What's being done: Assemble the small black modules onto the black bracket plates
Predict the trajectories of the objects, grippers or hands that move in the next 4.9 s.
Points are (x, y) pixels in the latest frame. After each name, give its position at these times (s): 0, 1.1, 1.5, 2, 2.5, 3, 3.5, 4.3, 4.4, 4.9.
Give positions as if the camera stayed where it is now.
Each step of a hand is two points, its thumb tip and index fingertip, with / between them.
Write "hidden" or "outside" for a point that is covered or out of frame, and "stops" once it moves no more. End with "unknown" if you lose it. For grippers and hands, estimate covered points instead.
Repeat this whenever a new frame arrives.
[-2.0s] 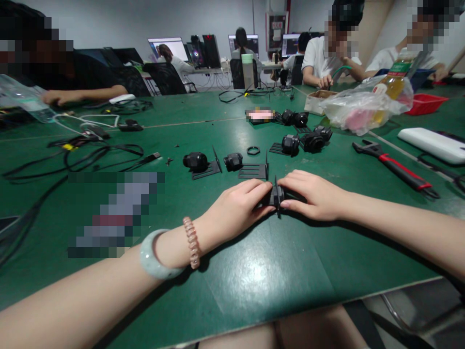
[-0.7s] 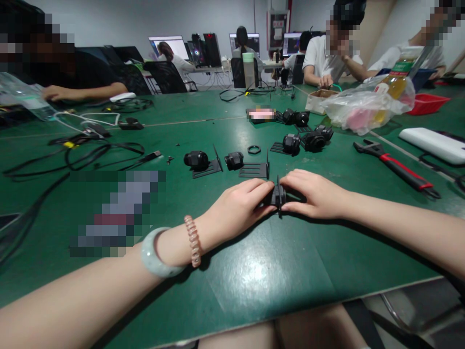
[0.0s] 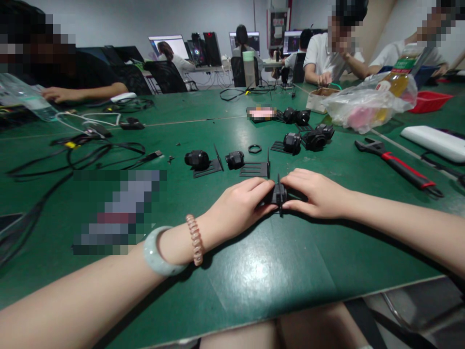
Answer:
small black module: (275, 194) (281, 194) (309, 155) (307, 149) (305, 151) (304, 155) stops
black bracket plate: (280, 195) (287, 196) (293, 167) (290, 161) stops
small black module: (235, 159) (235, 159) (235, 159) (226, 161) (228, 164) (237, 172) (247, 187) (248, 193) (248, 193) (254, 194)
black bracket plate: (260, 168) (260, 168) (260, 168) (260, 168) (259, 163) (267, 170) (264, 184) (262, 190) (262, 189) (266, 196)
left hand: (275, 207)/(276, 190) (276, 206)/(281, 185) (260, 190)/(263, 166) (240, 178)/(239, 155) (241, 180)/(241, 161) (238, 181)/(242, 164) (247, 195)/(252, 177) (261, 202)/(258, 175) (262, 202)/(259, 177) (268, 208)/(262, 173)
right hand: (285, 209)/(282, 194) (286, 213)/(274, 182) (303, 166)/(305, 148) (301, 155)/(300, 147) (288, 165)/(271, 156) (287, 171)/(273, 169) (281, 195)/(269, 193) (280, 213)/(268, 212) (280, 211)/(265, 207) (277, 211)/(263, 182)

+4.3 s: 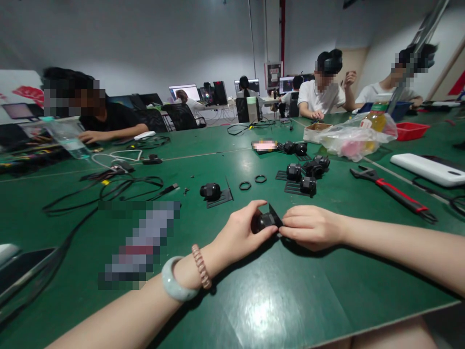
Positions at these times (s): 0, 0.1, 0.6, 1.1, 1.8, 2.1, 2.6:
small black module: (263, 221) (264, 221) (269, 222) (271, 232) (266, 233) (266, 231) (262, 222)
black bracket plate: (275, 218) (276, 218) (280, 223) (275, 226) (269, 228) (269, 226) (269, 216)
black retaining ring: (245, 186) (245, 186) (245, 186) (245, 186) (258, 201) (279, 212) (284, 207)
left hand: (275, 229)/(270, 205) (275, 229)/(271, 206) (281, 235)/(274, 202) (286, 244)/(279, 206) (278, 242)/(273, 212) (279, 240)/(272, 207) (275, 232)/(269, 201)
right hand: (292, 239)/(281, 238) (292, 237)/(278, 234) (289, 238)/(275, 210) (287, 217)/(275, 205) (264, 207)/(254, 199) (283, 221)/(273, 207) (281, 209)/(274, 199)

